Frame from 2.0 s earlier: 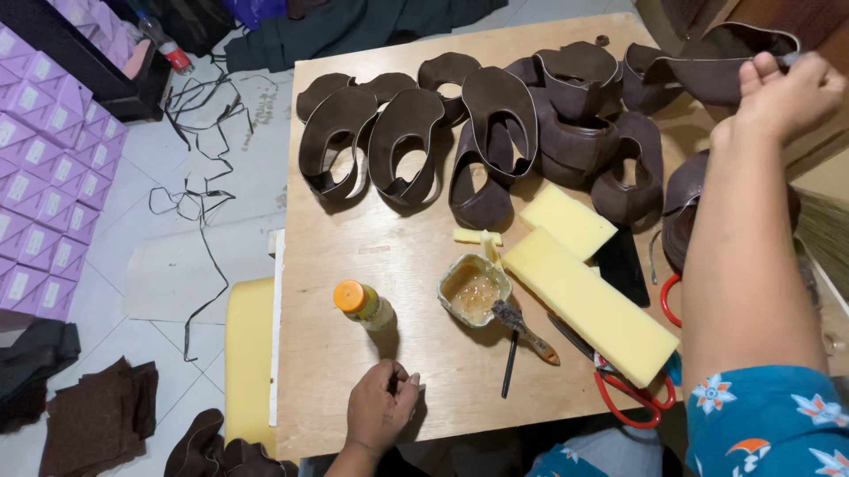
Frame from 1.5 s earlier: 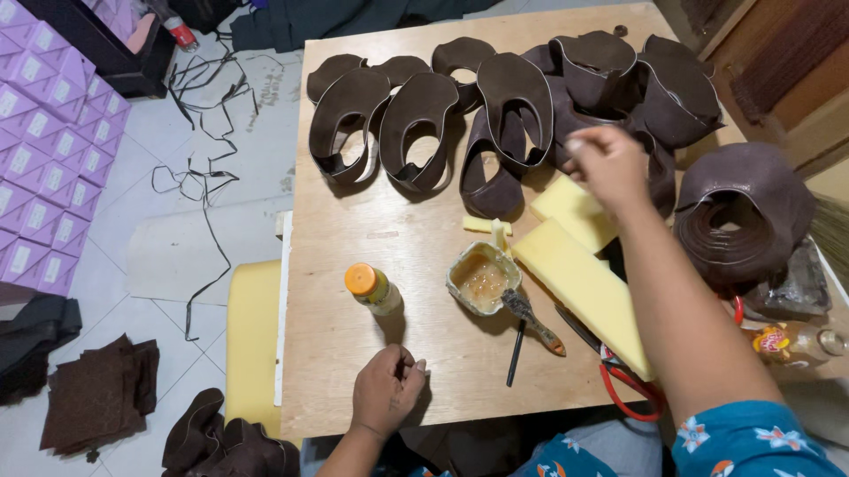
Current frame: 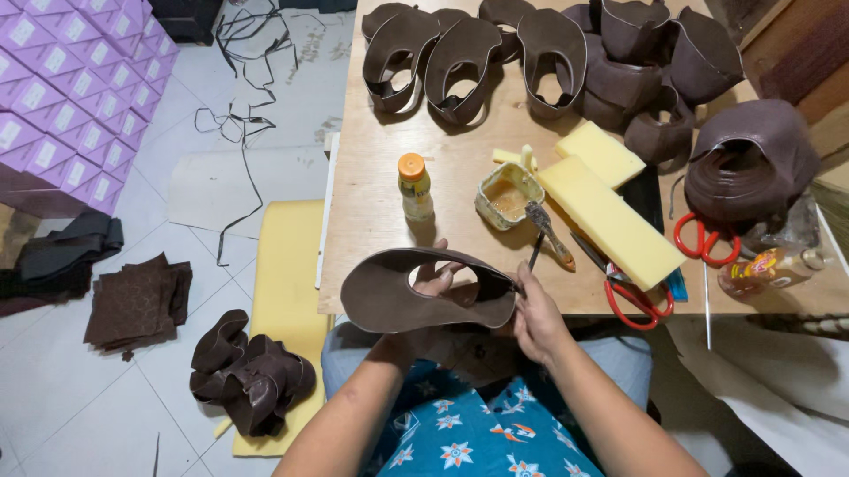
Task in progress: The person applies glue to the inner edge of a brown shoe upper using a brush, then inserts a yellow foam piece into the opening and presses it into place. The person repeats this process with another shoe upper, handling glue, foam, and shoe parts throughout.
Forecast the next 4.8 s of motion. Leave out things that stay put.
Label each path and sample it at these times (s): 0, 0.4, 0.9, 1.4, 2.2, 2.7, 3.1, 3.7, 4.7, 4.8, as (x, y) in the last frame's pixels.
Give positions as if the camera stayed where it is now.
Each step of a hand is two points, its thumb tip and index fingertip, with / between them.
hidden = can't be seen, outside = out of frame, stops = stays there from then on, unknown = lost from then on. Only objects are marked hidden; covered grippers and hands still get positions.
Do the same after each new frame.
brown shoe upper: (427, 290) (434, 294) (423, 293) (411, 296) (427, 306) (412, 305) (408, 306) (401, 314) (394, 318) (392, 320)
glue brush with orange handle: (549, 235) (549, 235) (549, 235) (549, 235) (549, 235) (545, 232) (557, 227) (572, 241) (562, 163) (552, 193)
left hand: (443, 278)/(442, 248) (492, 370)/(500, 379) (501, 283)/(487, 279) (481, 273)/(471, 277) (462, 299)/(469, 270) (442, 285)/(439, 260) (438, 288)/(427, 256) (431, 297)/(415, 257) (425, 305)/(403, 258) (423, 306)/(401, 258)
right hand: (524, 272)/(495, 279) (503, 276)/(501, 265) (507, 265)/(496, 268) (499, 255)/(489, 260) (485, 244)/(491, 249) (536, 217)/(510, 232) (563, 198)/(538, 211) (577, 231)/(548, 222) (538, 172)/(547, 160) (533, 196)/(538, 188)

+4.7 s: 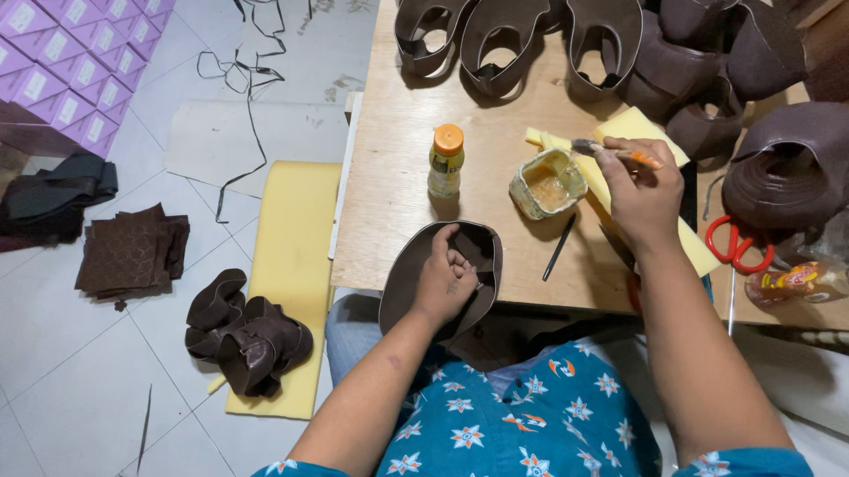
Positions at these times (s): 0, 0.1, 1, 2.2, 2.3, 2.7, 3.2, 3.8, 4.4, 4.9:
brown shoe upper: (440, 281) (439, 283) (430, 284) (446, 294) (453, 295) (452, 287) (452, 288) (448, 293) (451, 296) (439, 294)
glue brush with orange handle: (616, 152) (602, 179) (490, 250) (522, 246) (519, 242) (570, 213) (613, 153) (492, 257) (517, 254) (548, 258)
left hand: (471, 272)/(453, 228) (469, 272)/(452, 227) (466, 279)/(446, 224) (473, 275)/(472, 250) (469, 275)/(460, 239) (472, 272)/(442, 226) (474, 277)/(443, 225) (470, 275)/(441, 226) (472, 283)/(448, 229) (476, 292)/(480, 223)
right hand: (599, 158)/(608, 148) (592, 180)/(596, 173) (486, 260)/(488, 247) (516, 252)/(519, 240) (513, 247)/(514, 234) (569, 215)/(572, 206) (604, 159)/(612, 151) (484, 254)/(493, 245) (521, 258)/(519, 250) (559, 251)/(553, 252)

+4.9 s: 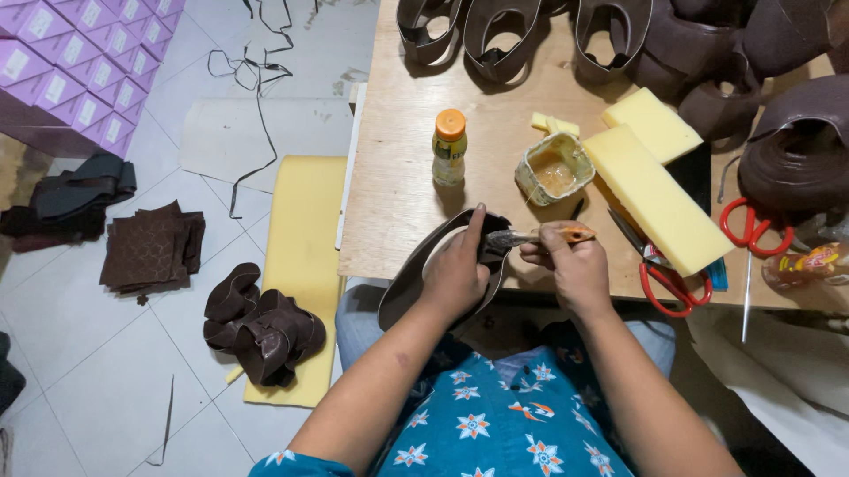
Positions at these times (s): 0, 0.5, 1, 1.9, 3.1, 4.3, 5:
brown shoe upper: (442, 270) (489, 289) (473, 290) (481, 264) (484, 283) (491, 287) (490, 289)
glue brush with orange handle: (540, 237) (540, 237) (525, 224) (461, 258) (667, 267) (598, 168) (570, 211)
left hand: (475, 268)/(477, 206) (502, 242)/(498, 207) (484, 222)/(454, 215) (417, 248)/(424, 245) (413, 272)/(426, 258) (430, 280)/(441, 272) (425, 278)/(438, 268)
right hand: (547, 229)/(542, 230) (531, 241)/(534, 232) (514, 232)/(513, 222) (461, 270)/(456, 255) (709, 254)/(704, 242) (585, 173)/(587, 163) (569, 217)/(563, 206)

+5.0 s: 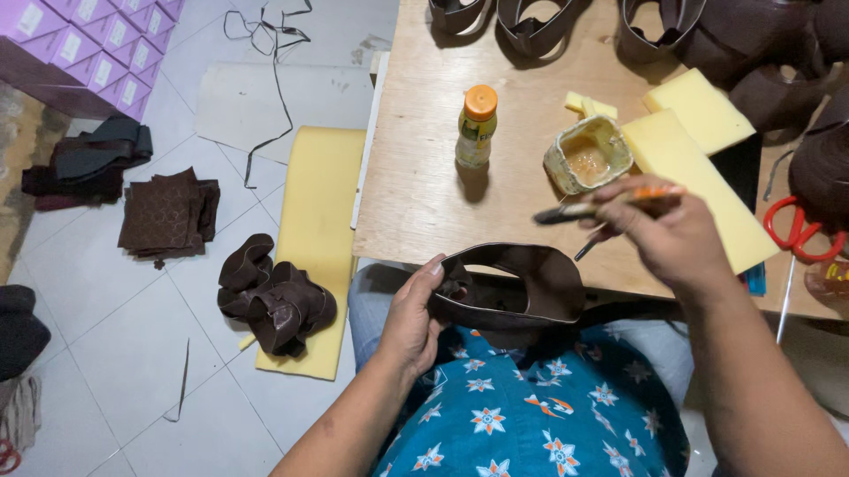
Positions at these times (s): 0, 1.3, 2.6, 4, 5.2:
brown shoe upper: (507, 285) (491, 296) (484, 304) (501, 285) (496, 300)
glue brush with orange handle: (608, 204) (566, 275) (511, 308) (490, 312) (629, 140)
left hand: (434, 270)/(450, 258) (422, 260)/(445, 264) (445, 262)/(464, 273) (453, 284)/(451, 239) (425, 266)/(430, 247)
right hand: (606, 211)/(599, 197) (557, 290)/(559, 277) (509, 331)/(499, 313) (480, 327)/(480, 309) (621, 141)/(639, 142)

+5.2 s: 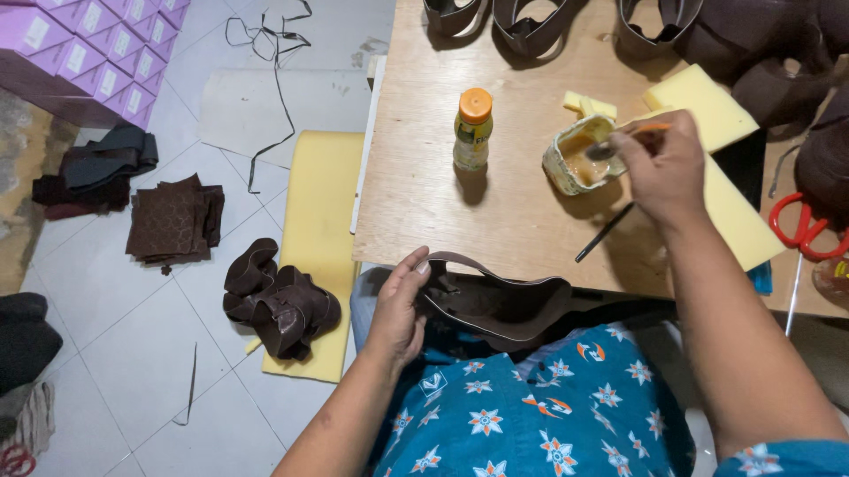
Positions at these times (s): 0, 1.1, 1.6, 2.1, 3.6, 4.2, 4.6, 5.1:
brown shoe upper: (496, 302) (468, 303) (475, 305) (476, 309) (501, 242) (511, 245) (503, 252) (530, 261)
glue brush with orange handle: (629, 138) (484, 323) (494, 317) (533, 314) (603, 187) (489, 254) (493, 247) (621, 161)
left hand: (424, 270)/(430, 250) (438, 295)/(448, 247) (449, 311)/(464, 261) (438, 303)/(446, 250) (422, 261)/(433, 228) (446, 267)/(445, 232) (453, 267)/(457, 232) (440, 257)/(475, 246)
right hand: (620, 139)/(638, 139) (474, 334)/(474, 321) (481, 328)/(482, 316) (527, 325)/(530, 315) (627, 184)/(611, 174) (493, 248)/(490, 245) (516, 238)/(503, 242) (627, 154)/(628, 154)

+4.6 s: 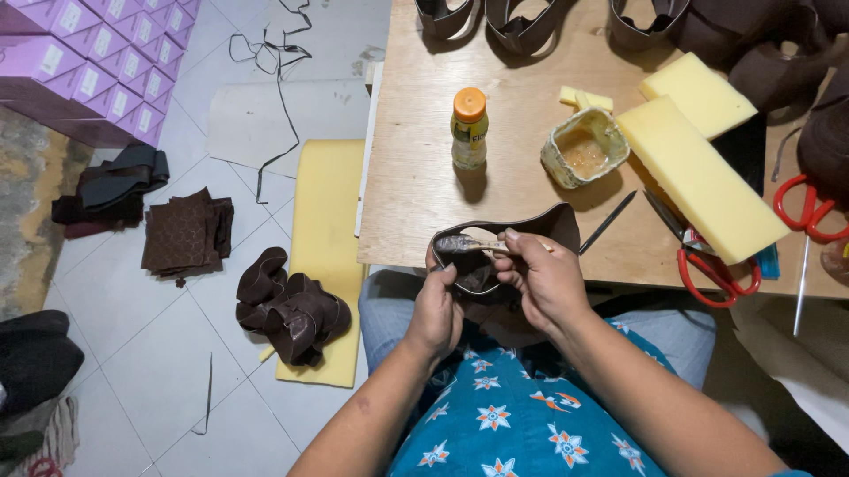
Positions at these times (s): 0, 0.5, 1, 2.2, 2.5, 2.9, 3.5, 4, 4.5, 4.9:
brown shoe upper: (501, 249) (529, 257) (523, 256) (518, 253) (514, 262) (516, 241) (518, 256) stops
glue brush with orange handle: (491, 245) (615, 152) (643, 118) (492, 264) (498, 273) (503, 259) (516, 244) (528, 266) (725, 196) (585, 242)
left hand: (452, 266)/(455, 231) (438, 257)/(473, 244) (425, 255)/(454, 235) (434, 262)/(450, 226) (431, 262)/(446, 223) (453, 267)/(446, 223) (465, 268)/(464, 227) (451, 258)/(445, 214) (446, 248)/(451, 217) (469, 246)/(474, 214)
right hand: (514, 235)/(502, 239) (620, 145)/(622, 145) (645, 110)/(647, 114) (505, 280)/(502, 262) (513, 288)/(508, 272) (512, 259)/(513, 251) (555, 249)/(537, 242) (541, 269)/(537, 266) (801, 133)/(745, 151) (512, 275)/(487, 260)

